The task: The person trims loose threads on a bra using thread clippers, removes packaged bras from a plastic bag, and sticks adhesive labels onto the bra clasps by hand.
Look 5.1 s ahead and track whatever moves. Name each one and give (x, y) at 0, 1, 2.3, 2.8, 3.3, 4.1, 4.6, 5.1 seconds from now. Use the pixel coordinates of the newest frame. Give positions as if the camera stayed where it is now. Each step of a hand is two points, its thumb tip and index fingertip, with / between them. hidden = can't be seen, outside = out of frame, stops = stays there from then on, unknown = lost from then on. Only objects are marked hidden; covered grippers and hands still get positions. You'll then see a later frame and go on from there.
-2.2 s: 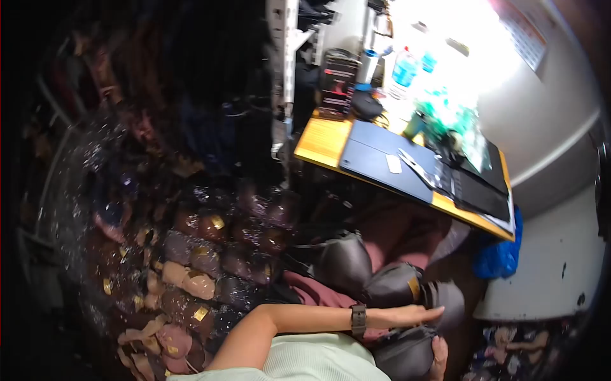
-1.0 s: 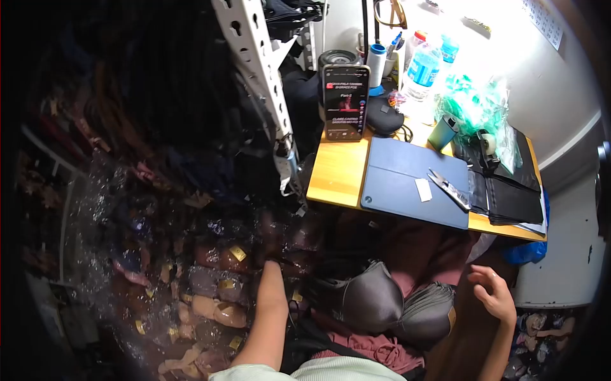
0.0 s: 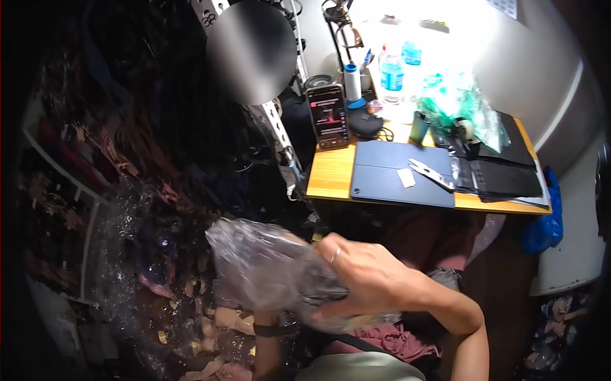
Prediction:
mauve bra bundle: (291, 276) (394, 276) (516, 307) hidden hidden (454, 299) (415, 293) (406, 302)
clear plastic bra bag: (277, 269) (391, 275) (349, 324) hidden hidden hidden hidden hidden
left hand: (270, 262)/(253, 249) (390, 292)/(400, 266) (320, 296)/(333, 308) unknown
right hand: (318, 304)/(319, 255) (400, 320)/(399, 317) (494, 275)/(499, 254) unknown

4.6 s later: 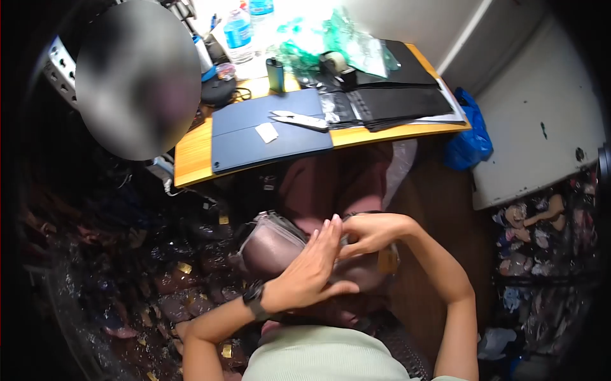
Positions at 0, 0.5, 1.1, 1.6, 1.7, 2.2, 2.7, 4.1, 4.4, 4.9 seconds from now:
mauve bra bundle: (310, 257) (323, 265) (311, 253) (303, 258) (303, 257) (292, 263) stops
teal vape device: (275, 76) (275, 76) (275, 76) (275, 76) (275, 76) (275, 76) (277, 74) (258, 342) (281, 342) (302, 337)
left hand: (349, 291)/(332, 221) (327, 299)/(340, 235) (311, 273)/(290, 227) (244, 186)/(212, 146) (193, 134)/(162, 123) (176, 108)/(177, 109) (191, 116)/(179, 111) (191, 114)/(182, 116) (190, 119)/(170, 113) (206, 116)/(162, 114)
right hand: (337, 262)/(337, 251) (374, 305)/(372, 282) (421, 251)/(419, 237) (396, 261)/(395, 250) (397, 262)/(398, 252) (415, 234)/(417, 230) (276, 84)/(296, 59) outside outside outside

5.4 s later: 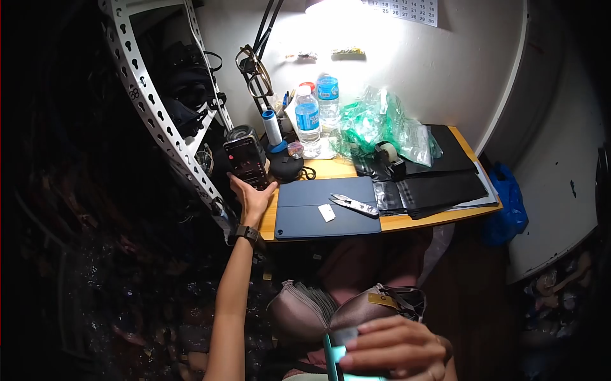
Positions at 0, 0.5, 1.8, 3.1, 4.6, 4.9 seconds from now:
teal vape device: (344, 353) (351, 173) (349, 180) stops
small white label piece: (327, 212) (327, 212) (327, 212) (326, 211) (378, 324) (378, 325)
left hand: (273, 183)/(227, 172) (337, 256)/(339, 246) (390, 294)/(385, 287) (347, 306)/(363, 307) (377, 337)/(381, 329) (376, 338)/(381, 332)
right hand: outside/(357, 376) (349, 174)/(353, 162) (436, 315)/(434, 303) (326, 228)/(332, 209) (389, 331)/(387, 320) (388, 332)/(388, 322)

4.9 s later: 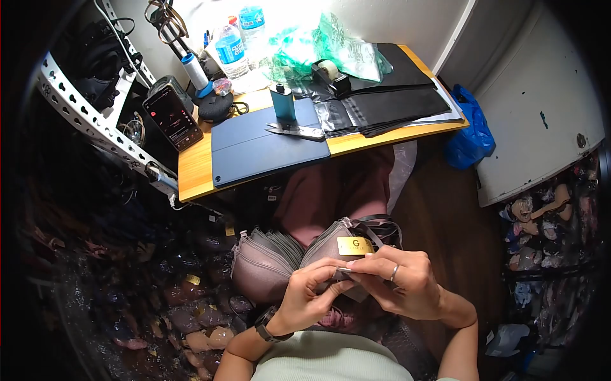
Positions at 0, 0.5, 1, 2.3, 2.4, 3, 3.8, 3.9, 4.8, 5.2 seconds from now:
mauve bra bundle: (305, 265) (307, 265) (307, 267) (327, 268) (324, 267) (317, 267) (317, 266) (317, 266) (323, 266) (322, 259)
small white label piece: (346, 271) (354, 277) (369, 275) (410, 297) (401, 306) (371, 274) (368, 274) (368, 275) (391, 267) (394, 270)
left hand: (349, 284)/(354, 276) (349, 286)/(354, 280) (351, 284)/(357, 280) (380, 272)/(385, 275) (374, 267)/(380, 273) (369, 288)/(373, 281) (367, 287)/(370, 283) (367, 288)/(370, 283) (368, 286)/(372, 280) (333, 249)/(306, 220)
right hand: (361, 277)/(356, 266) (367, 284)/(363, 273) (381, 281)/(374, 270) (414, 304)/(413, 295) (407, 311)/(404, 304) (382, 283)/(381, 270) (380, 283)/(379, 270) (380, 283)/(378, 271) (403, 271)/(401, 264) (399, 257)/(399, 254)

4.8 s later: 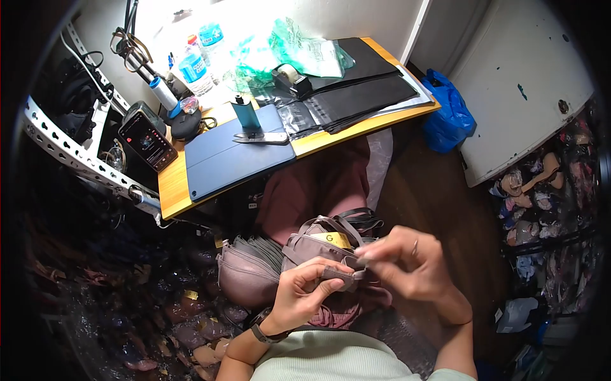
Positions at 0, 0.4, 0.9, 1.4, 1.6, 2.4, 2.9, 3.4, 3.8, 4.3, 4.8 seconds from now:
dark gray bra bundle: (262, 251) (262, 251) (262, 251) (262, 251) (262, 251) (262, 251) (262, 251) (262, 251) (378, 246) (352, 258) (350, 264)
mauve bra bundle: (286, 265) (302, 260) (309, 259) (286, 264) (282, 266) (283, 263) (284, 263) (305, 261) (284, 264) stops
small white label piece: (364, 260) (367, 262) (371, 266) (375, 269) (342, 268) (346, 273) (359, 274) (389, 264) (408, 260) (370, 296) (365, 269)
left hand: (342, 281)/(346, 275) (311, 248)/(281, 223) (331, 260)/(325, 246) (346, 279)/(351, 274) (346, 280)/(349, 271) (346, 282)/(348, 277) (345, 282)/(349, 278) (319, 250)/(293, 223) (331, 256)/(314, 237) (345, 263)/(353, 268) (360, 287)/(367, 277)
right hand: (375, 263)/(371, 256) (387, 248)/(386, 245) (414, 247)/(410, 245) (382, 276)/(380, 270) (354, 273)/(349, 264) (359, 277)/(352, 267) (366, 278)/(361, 268) (390, 263)/(390, 259) (410, 263)/(407, 260) (378, 297)/(374, 292) (374, 275)/(372, 263)

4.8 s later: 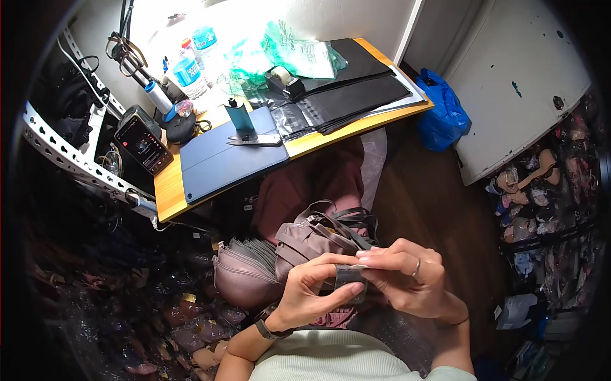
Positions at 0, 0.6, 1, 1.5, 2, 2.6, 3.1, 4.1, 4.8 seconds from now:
dark gray bra bundle: (344, 262) (342, 263) (344, 263) (348, 268) (326, 248) (326, 249) (328, 249) (313, 241) (313, 240)
small white label piece: (358, 267) (348, 267) (354, 273) (366, 273) hidden hidden (392, 266) (344, 265) (350, 272)
left hand: (354, 285)/(361, 275) (349, 280)/(351, 276) (350, 283)/(352, 275) (351, 282)/(355, 279) (312, 243)/(286, 219) (313, 244)/(288, 218) (326, 252)/(313, 229) (349, 281)/(350, 271) (349, 283)/(350, 274)
right hand: (367, 273)/(365, 261) (359, 274)/(354, 262) (366, 279)/(360, 270) (376, 278)/(370, 268) (381, 263)/(381, 258) (383, 259)/(382, 257) (394, 269)/(392, 266) (356, 272)/(349, 260) (364, 279)/(357, 269)

